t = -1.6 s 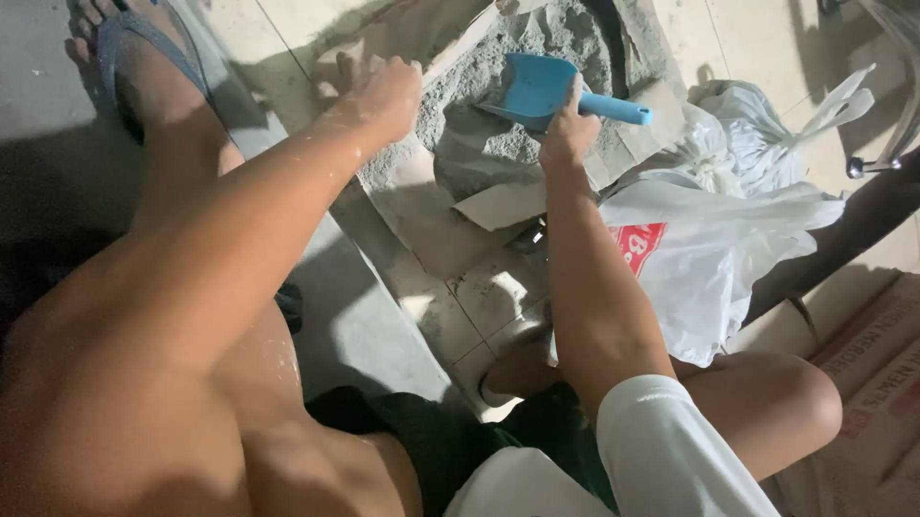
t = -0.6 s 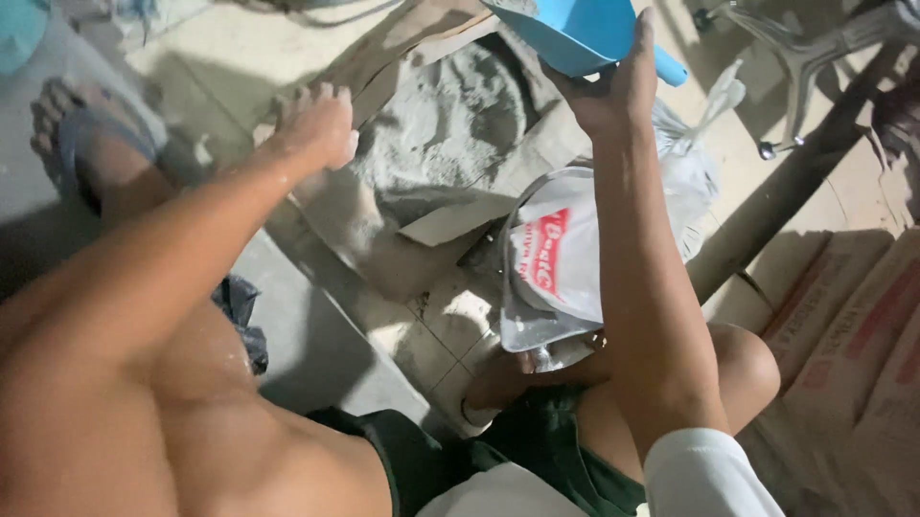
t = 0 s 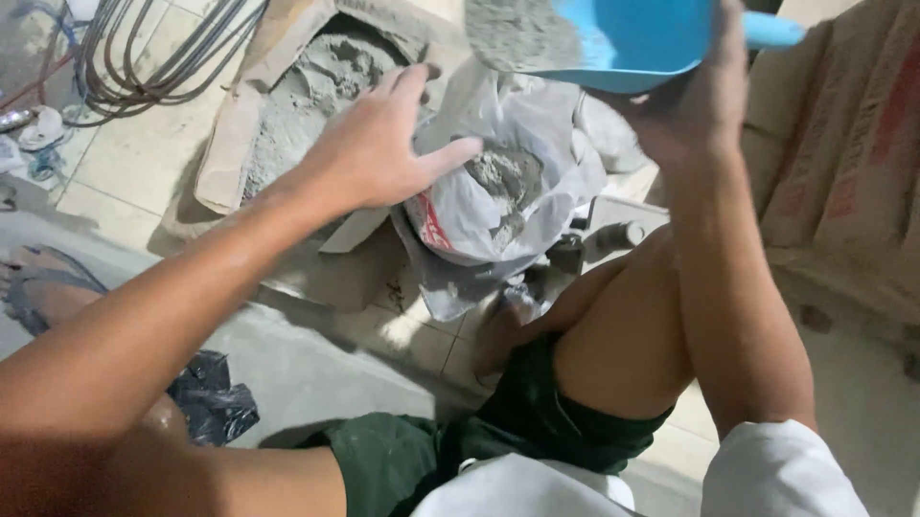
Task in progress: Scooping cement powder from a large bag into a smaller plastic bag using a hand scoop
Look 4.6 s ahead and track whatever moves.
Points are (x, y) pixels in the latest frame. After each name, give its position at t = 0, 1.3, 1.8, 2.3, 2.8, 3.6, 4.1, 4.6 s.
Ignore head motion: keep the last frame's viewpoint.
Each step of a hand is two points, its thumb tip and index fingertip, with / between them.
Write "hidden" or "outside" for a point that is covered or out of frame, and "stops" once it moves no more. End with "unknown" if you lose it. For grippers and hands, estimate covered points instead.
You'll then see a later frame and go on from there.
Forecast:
blue plastic hand scoop: (625, 36) (517, 169) (519, 154) (638, 63) (291, 43) (354, 69) (333, 98) (366, 87)
white plastic bag with red logo: (496, 187) (472, 195) (474, 195) (469, 176) stops
left hand: (471, 147)/(418, 67) (439, 83)/(462, 85) (458, 103)/(466, 97) (346, 128)/(332, 68) (231, 219)/(226, 211) (242, 214)/(237, 184) (236, 216)/(232, 190) (235, 215)/(230, 192)
right hand: outside (506, 184)/(488, 144) (525, 194)/(499, 149) (724, 34)/outside (302, 40)/outside (348, 83)/(344, 56) (329, 86)/(331, 69) (383, 48)/(392, 67)

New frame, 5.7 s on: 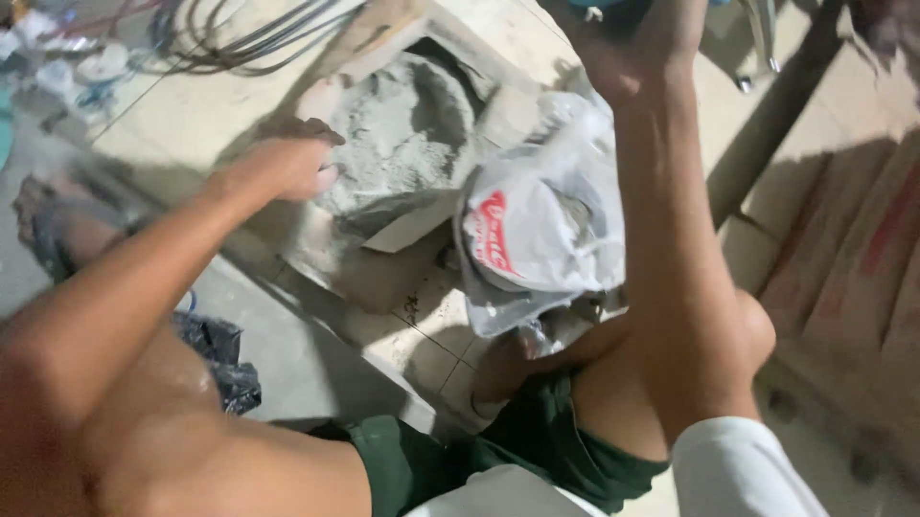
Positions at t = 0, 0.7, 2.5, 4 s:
blue plastic hand scoop: (611, 9) (716, 164) (666, 86) (375, 145)
left hand: (327, 169)/(315, 172) (545, 145)/(534, 148) (328, 143)/(328, 84) (253, 198)/(263, 185)
right hand: outside (832, 142)/(755, 123) (726, 121)/(757, 89) (398, 142)/(404, 128)

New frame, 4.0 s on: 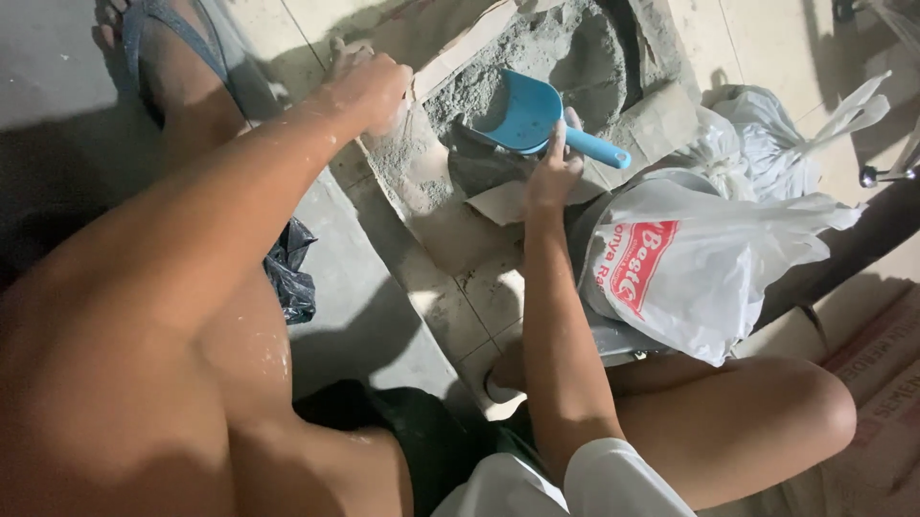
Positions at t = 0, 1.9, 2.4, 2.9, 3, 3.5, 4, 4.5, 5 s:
blue plastic hand scoop: (529, 115) outside outside (824, 348) (817, 355) (771, 343) (827, 366) (815, 383) (800, 355)
white plastic bag with red logo: (690, 261) (690, 261) (668, 290) (665, 308) (660, 309) (657, 314) (665, 311) (695, 319) (703, 325)
left hand: (375, 111)/(390, 100) (721, 218)/(688, 170) (794, 250)/(781, 248) (818, 263)/(849, 264) (812, 264)/(857, 265) (871, 288)/(806, 285) (858, 251)/(835, 266) (845, 250)/(831, 268) (870, 256)/(866, 256)
right hand: (559, 128)/(568, 111) outside outside (876, 359)/(872, 335) (835, 362)/(850, 340) (736, 367)/(779, 312) (842, 393)/(840, 352) (799, 409)/(809, 380) (774, 374)/(785, 343)

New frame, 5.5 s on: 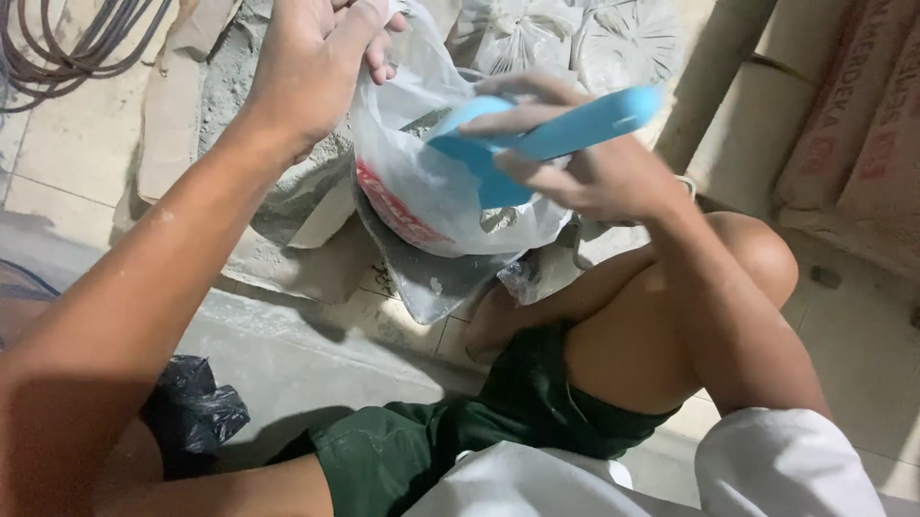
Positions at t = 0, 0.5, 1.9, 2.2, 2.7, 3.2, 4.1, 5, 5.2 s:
blue plastic hand scoop: (496, 146) (555, 116) (528, 143) (534, 140) (549, 129) (612, 83) outside (228, 73) (200, 62)
white plastic bag with red logo: (438, 172) (457, 169) (464, 177) (468, 176) (471, 179) (454, 141) stops
left hand: (378, 4)/(394, 10) (395, 88)/(388, 10) (408, 221)/(397, 204) (407, 232)/(417, 211) (414, 238)/(407, 209) (286, 29)/(370, 15) outside (194, 109)/(219, 100) (202, 114)/(219, 112)
right hand: (504, 161)/(471, 128) (578, 108)/(557, 64) (571, 121)/(545, 107) (595, 114)/(572, 117) (630, 96)/(605, 102) (725, 50)/(663, 44) outside (220, 64)/(205, 30) (204, 71)/(173, 37)

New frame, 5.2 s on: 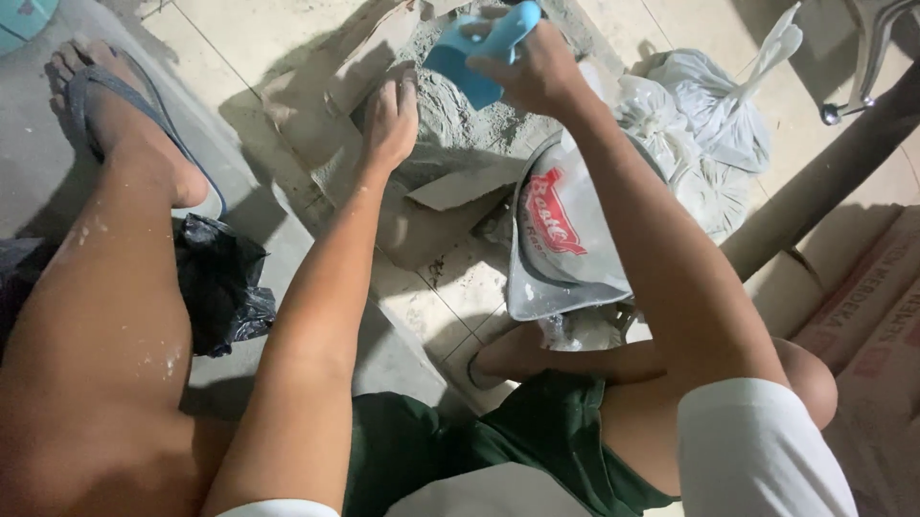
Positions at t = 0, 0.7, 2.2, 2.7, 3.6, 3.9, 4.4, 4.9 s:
blue plastic hand scoop: (474, 55) (768, 194) (674, 223) (677, 231) (793, 211) (851, 133) outside (513, 21)
white plastic bag with red logo: (586, 215) (586, 215) (616, 229) (619, 218) (616, 201) stops
right hand: (473, 63)/(470, 26) (877, 236)/(860, 229) (733, 232)/(705, 222) (747, 246)/(725, 236) (887, 258)/(834, 229) outside/(895, 159) (710, 18)/(673, 4) (563, 71)/(557, 55)

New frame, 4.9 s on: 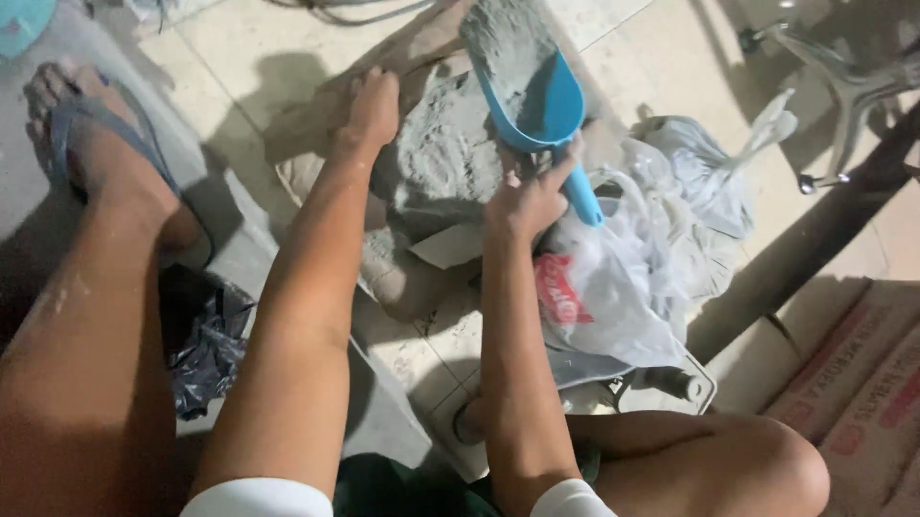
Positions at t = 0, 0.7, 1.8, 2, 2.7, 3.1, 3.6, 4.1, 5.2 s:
blue plastic hand scoop: (532, 89) (485, 123) (823, 217) (763, 283) (645, 270) (634, 267) (642, 277) (650, 295) (635, 285)
white plastic bag with red logo: (611, 287) (611, 287) (611, 287) (610, 250) (628, 292) (626, 291) (643, 297) (614, 281) (622, 294)
left hand: (385, 105)/(387, 90) (388, 92)/(393, 85) (670, 132)/(630, 81) (633, 179)/(612, 122) (682, 237)/(676, 236) (673, 214)/(659, 221) (617, 282)/(675, 252) (537, 324)/(550, 325) (576, 336)/(563, 349)
right hand: (579, 146)/(571, 124) (523, 143)/(529, 130) outside (825, 308)/(839, 276) (693, 283)/(682, 265) (686, 282)/(670, 264) (687, 281)/(666, 263) (697, 288)/(683, 283) (681, 287)/(662, 286)

